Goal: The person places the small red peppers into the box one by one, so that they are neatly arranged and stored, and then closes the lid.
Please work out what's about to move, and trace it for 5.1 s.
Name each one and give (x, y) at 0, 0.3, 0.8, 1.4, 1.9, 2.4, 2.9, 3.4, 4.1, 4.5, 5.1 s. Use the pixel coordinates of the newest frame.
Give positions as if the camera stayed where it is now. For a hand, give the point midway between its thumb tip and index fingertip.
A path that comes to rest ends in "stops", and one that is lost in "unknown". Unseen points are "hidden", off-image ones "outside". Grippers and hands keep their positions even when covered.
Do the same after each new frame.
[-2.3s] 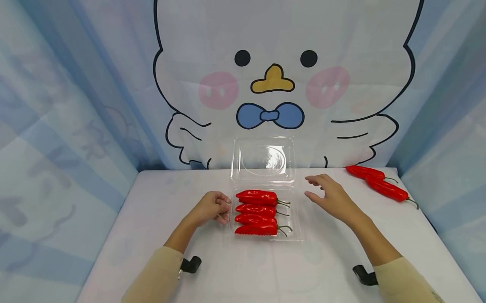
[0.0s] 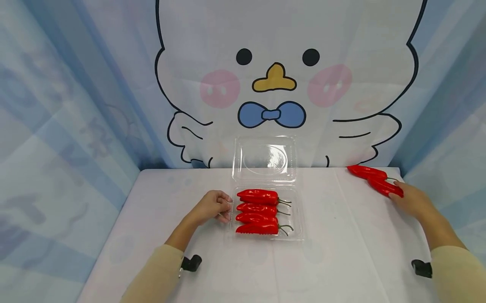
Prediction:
red chili pepper: hidden hidden (386, 190) (386, 191) (385, 194) (376, 191) (354, 185) (331, 184) (302, 186) (285, 191) (270, 196)

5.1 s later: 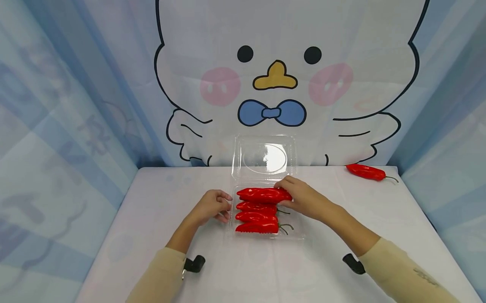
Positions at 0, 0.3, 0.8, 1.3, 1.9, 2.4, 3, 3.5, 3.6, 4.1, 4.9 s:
red chili pepper: (271, 195) (263, 199) (258, 201) (257, 204) stops
right hand: (277, 197) (271, 200) (265, 202) (264, 204) (266, 205) (268, 205) (288, 194) (314, 186) (319, 185) (342, 178) (363, 173)

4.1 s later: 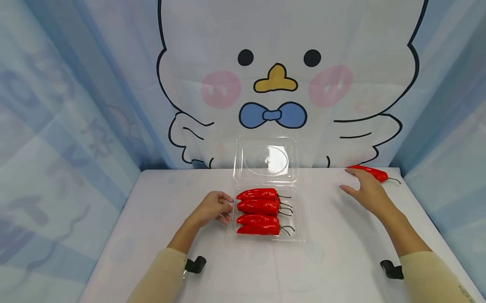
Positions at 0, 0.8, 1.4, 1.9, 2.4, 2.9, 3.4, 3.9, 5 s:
red chili pepper: (371, 173) (367, 173) (365, 172) (363, 177) (361, 179) (361, 180) (364, 183) (361, 187) (331, 175)
right hand: (343, 180) (365, 174) (372, 173) (370, 177) (367, 182) (367, 183) (369, 186) (366, 189) (337, 178)

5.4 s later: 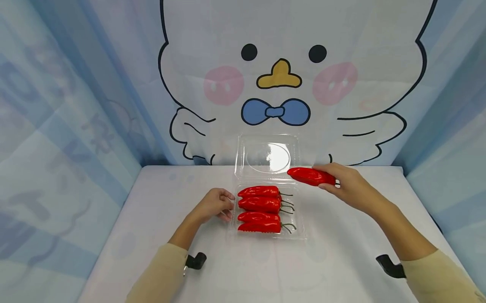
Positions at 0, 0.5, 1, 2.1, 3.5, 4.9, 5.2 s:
red chili pepper: (312, 177) (289, 189) (272, 202) (259, 214) stops
right hand: (318, 179) (293, 191) (277, 203) (263, 214) (276, 199) (302, 151) (300, 148)

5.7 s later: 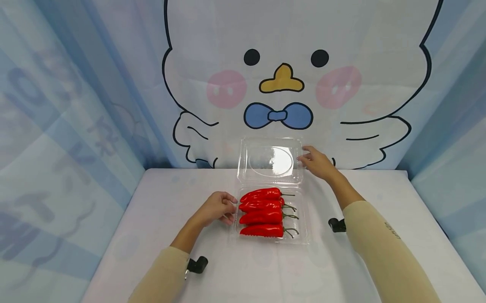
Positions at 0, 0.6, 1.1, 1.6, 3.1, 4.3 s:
clear plastic box with hinged lid: (270, 193) (269, 189) (269, 190) (269, 194) (271, 209) (272, 212)
left hand: (239, 205) (238, 203) (238, 202) (238, 202) (232, 194) (236, 219)
right hand: (301, 152) (301, 148) (303, 148) (306, 155) (310, 196) (314, 227)

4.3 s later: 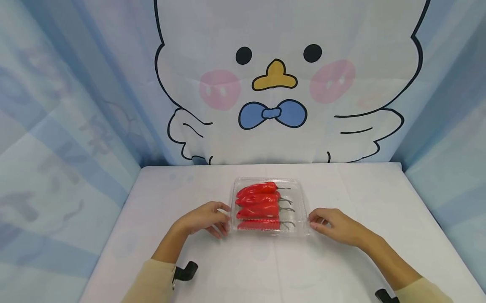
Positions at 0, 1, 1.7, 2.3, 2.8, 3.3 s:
left hand: (233, 215) (232, 230) stops
right hand: (310, 221) (309, 234) stops

